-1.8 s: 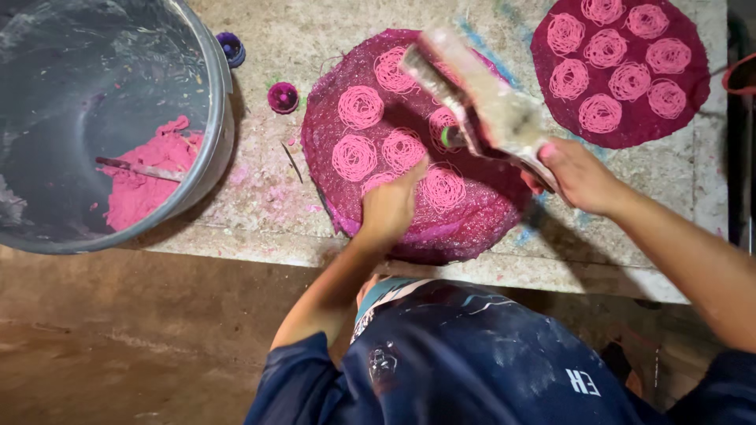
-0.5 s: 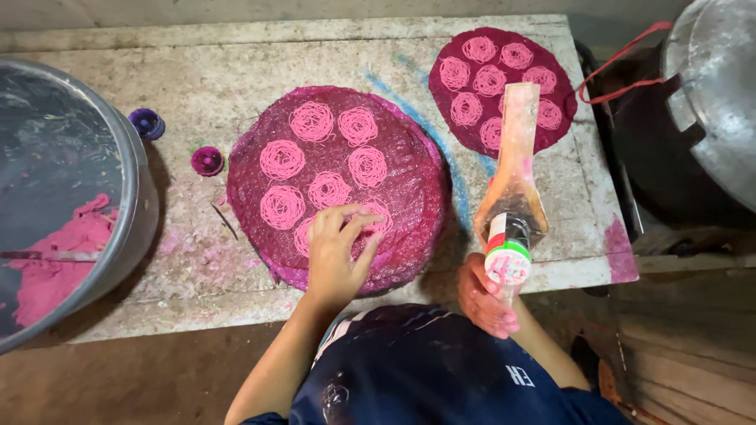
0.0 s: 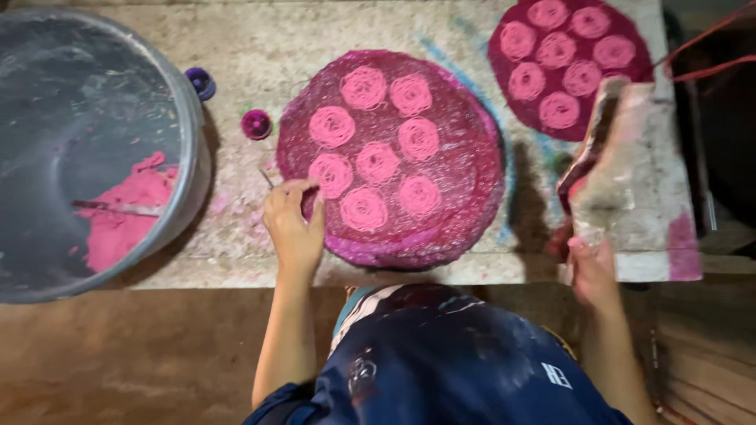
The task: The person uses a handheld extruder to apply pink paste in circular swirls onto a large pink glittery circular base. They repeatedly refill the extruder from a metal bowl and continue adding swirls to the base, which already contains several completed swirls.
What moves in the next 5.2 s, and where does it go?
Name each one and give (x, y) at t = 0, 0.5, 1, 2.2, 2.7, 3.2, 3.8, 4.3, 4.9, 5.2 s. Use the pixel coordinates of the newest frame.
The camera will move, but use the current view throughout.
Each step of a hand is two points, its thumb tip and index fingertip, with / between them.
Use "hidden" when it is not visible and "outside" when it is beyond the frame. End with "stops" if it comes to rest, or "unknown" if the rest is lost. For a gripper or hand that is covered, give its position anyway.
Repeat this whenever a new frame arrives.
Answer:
wooden hand-press extruder: (602, 189) (542, 230) (558, 237) (558, 237) (551, 215) (501, 150) (411, 124) (380, 121) (369, 106) (381, 113)
round magenta mesh sheet with eight swirls: (384, 151) (384, 151) (407, 176) (582, 66) (571, 59) stops
left hand: (321, 200)/(314, 184) (299, 187)/(291, 172) (297, 188)/(288, 179) (480, 34)/(470, 34) (454, 97)/(453, 82) (480, 148)/(478, 118) (269, 94)/(312, 59) (265, 102)/(293, 106) (251, 85)/(286, 92) (264, 92)/(293, 99)
right hand: (578, 238)/(564, 223) (537, 265)/(582, 257) (469, 154)/(479, 145) (660, 55)/(672, 45) (542, 257)/(576, 217) (500, 242)/(484, 217) (468, 128)/(467, 172) (425, 120)/(460, 141) (420, 101)/(445, 122) (427, 107)/(458, 131)

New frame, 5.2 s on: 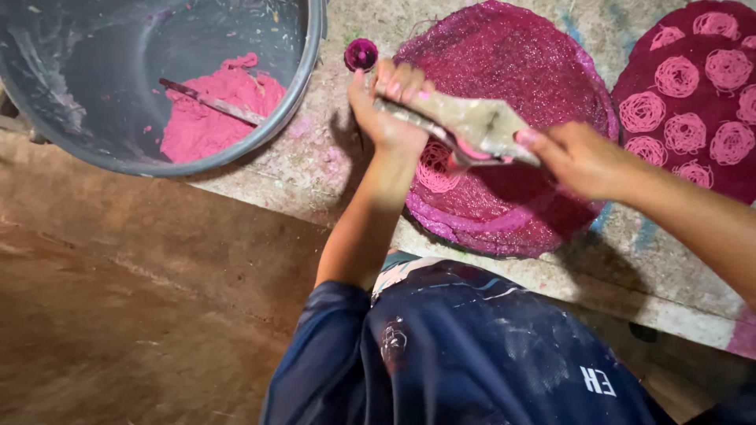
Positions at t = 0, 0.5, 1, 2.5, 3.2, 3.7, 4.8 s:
wooden hand-press extruder: (470, 130) (465, 110) (482, 84) (418, 134) outside outside outside
left hand: (353, 66)/(380, 84) (422, 118)/(441, 109) (399, 169)/(412, 144) (325, 81)/(340, 93) outside outside outside
right hand: (519, 136)/(539, 170) (511, 124)/(514, 141) (535, 109)/(524, 135) (485, 149)/(479, 183) outside/(54, 126) outside/(49, 138) outside

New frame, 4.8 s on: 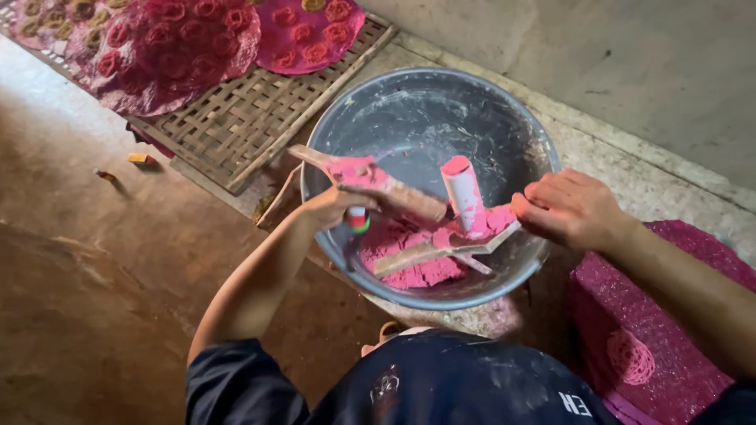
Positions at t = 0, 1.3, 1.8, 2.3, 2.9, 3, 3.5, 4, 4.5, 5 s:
wooden hand-press extruder: (408, 213) (389, 221) (368, 194) (405, 195) (420, 144) (401, 151) (381, 160) (382, 147) (391, 162) (369, 172)
metal spatula knife: (468, 260) (468, 260) (468, 212) (478, 144) (465, 167) (456, 181) (456, 203) (424, 219) (455, 200) (463, 257)
left hand: (374, 206)/(385, 195) (393, 252)/(395, 238) (384, 231)/(382, 214) (392, 243)/(404, 226) (431, 186)/(434, 183) (425, 181)/(416, 162) (404, 172)/(382, 139) (387, 156)/(360, 103) (389, 171)/(379, 119) (389, 189)/(351, 139)
right hand: (520, 219)/(520, 211) (500, 222)/(486, 205) (515, 231)/(506, 234) (548, 170)/(526, 148) (501, 204)/(493, 179) (501, 210)/(483, 190) (508, 237)/(490, 212) (450, 254)/(441, 232) (473, 237)/(465, 215) (496, 262)/(468, 249)

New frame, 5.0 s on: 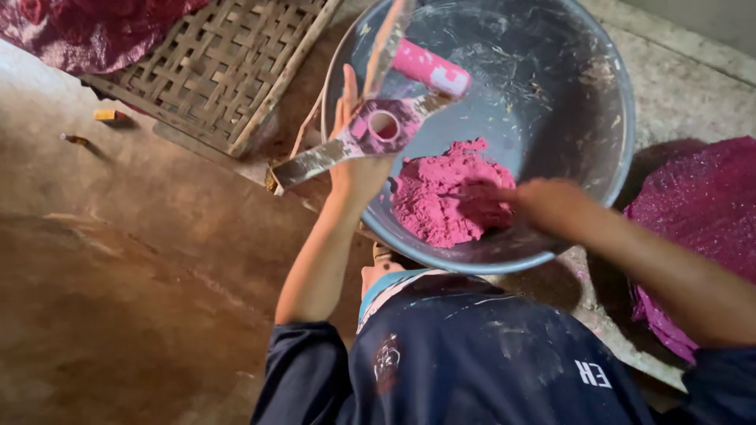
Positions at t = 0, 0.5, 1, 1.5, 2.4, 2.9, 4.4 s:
wooden hand-press extruder: (382, 116) (395, 126) (387, 119) (437, 149) (408, 143) (399, 111) outside
metal spatula knife: (487, 195) (471, 214) (523, 240) (454, 160) (456, 156) (437, 156) (441, 166)
left hand: (406, 133)/(355, 77) (408, 134)/(395, 115) (413, 126)/(388, 93) (456, 176)/(445, 137) (431, 159)/(422, 125) (401, 135)/(385, 80) outside
right hand: (530, 202)/(497, 189) (491, 230)/(489, 223) (559, 243)/(541, 227) (490, 168)/(488, 160) (530, 166)/(500, 151) (469, 193)/(454, 152) outside

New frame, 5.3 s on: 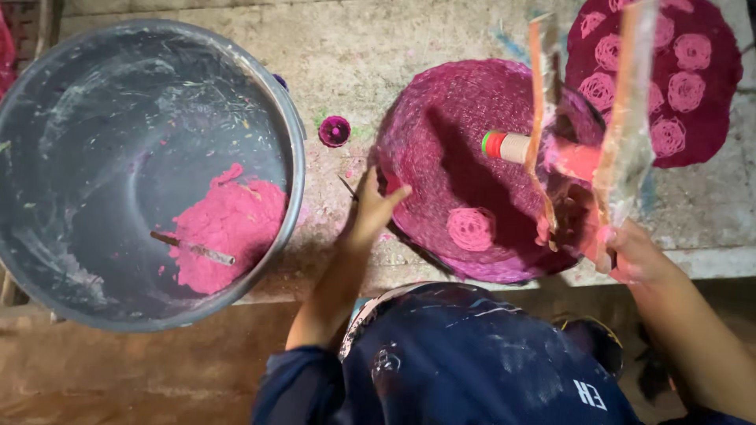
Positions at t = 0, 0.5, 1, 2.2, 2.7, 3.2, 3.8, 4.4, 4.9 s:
wooden hand-press extruder: (579, 159) (456, 208) (456, 187) (456, 161) (476, 160) (422, 145) (417, 146) (415, 127) (427, 117)
large pink glittery circular mesh base: (490, 169) (478, 188) stops
left hand: (409, 187)/(389, 159) (344, 135)/(404, 102) (367, 125)/(385, 126) (375, 109)/(409, 108) (400, 191)/(392, 156) (321, 80)/(352, 94) (316, 86)/(348, 99) (311, 69)/(345, 79) (383, 154)/(394, 143)
right hand: (609, 230)/(553, 192) (519, 226)/(486, 260) (507, 208)/(503, 250) (507, 188)/(508, 211) (522, 185)/(500, 202) (466, 157)/(475, 198) (462, 153)/(473, 191) (461, 137)/(477, 166) (466, 135)/(468, 152)

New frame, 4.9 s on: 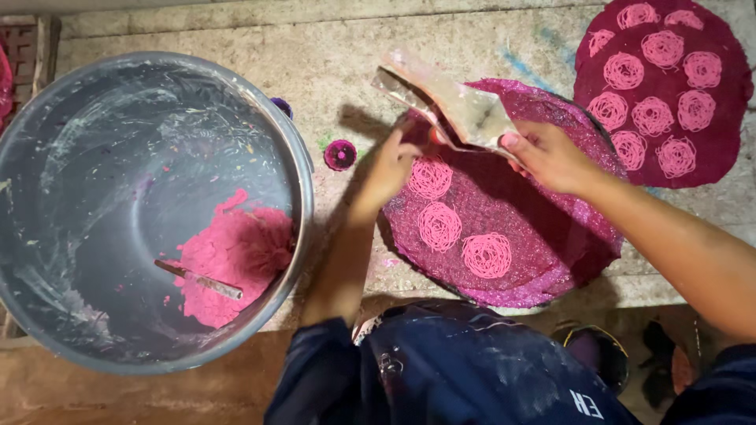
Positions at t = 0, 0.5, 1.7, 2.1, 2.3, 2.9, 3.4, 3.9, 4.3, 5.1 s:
wooden hand-press extruder: (463, 116) (485, 116) (484, 91) (508, 78) (507, 76) (528, 72) (413, 378) (75, 380) outside outside
left hand: (411, 153)/(423, 142) (404, 38)/(418, 48) (404, 19)/(412, 43) (427, 30)/(465, 43) (439, 66)/(462, 87) (480, 141)/(484, 95) (333, 272)/(334, 235) (43, 388)/(78, 354) (28, 365)/(21, 351) outside
right hand: (507, 136)/(506, 153) (534, 116)/(538, 162) (532, 100)/(532, 129) (558, 86)/(550, 105) (555, 89)/(550, 103) (577, 138)/(571, 125) outside/(510, 386) (196, 344)/(162, 337) (78, 311)/(11, 290) (180, 326)/(184, 314)

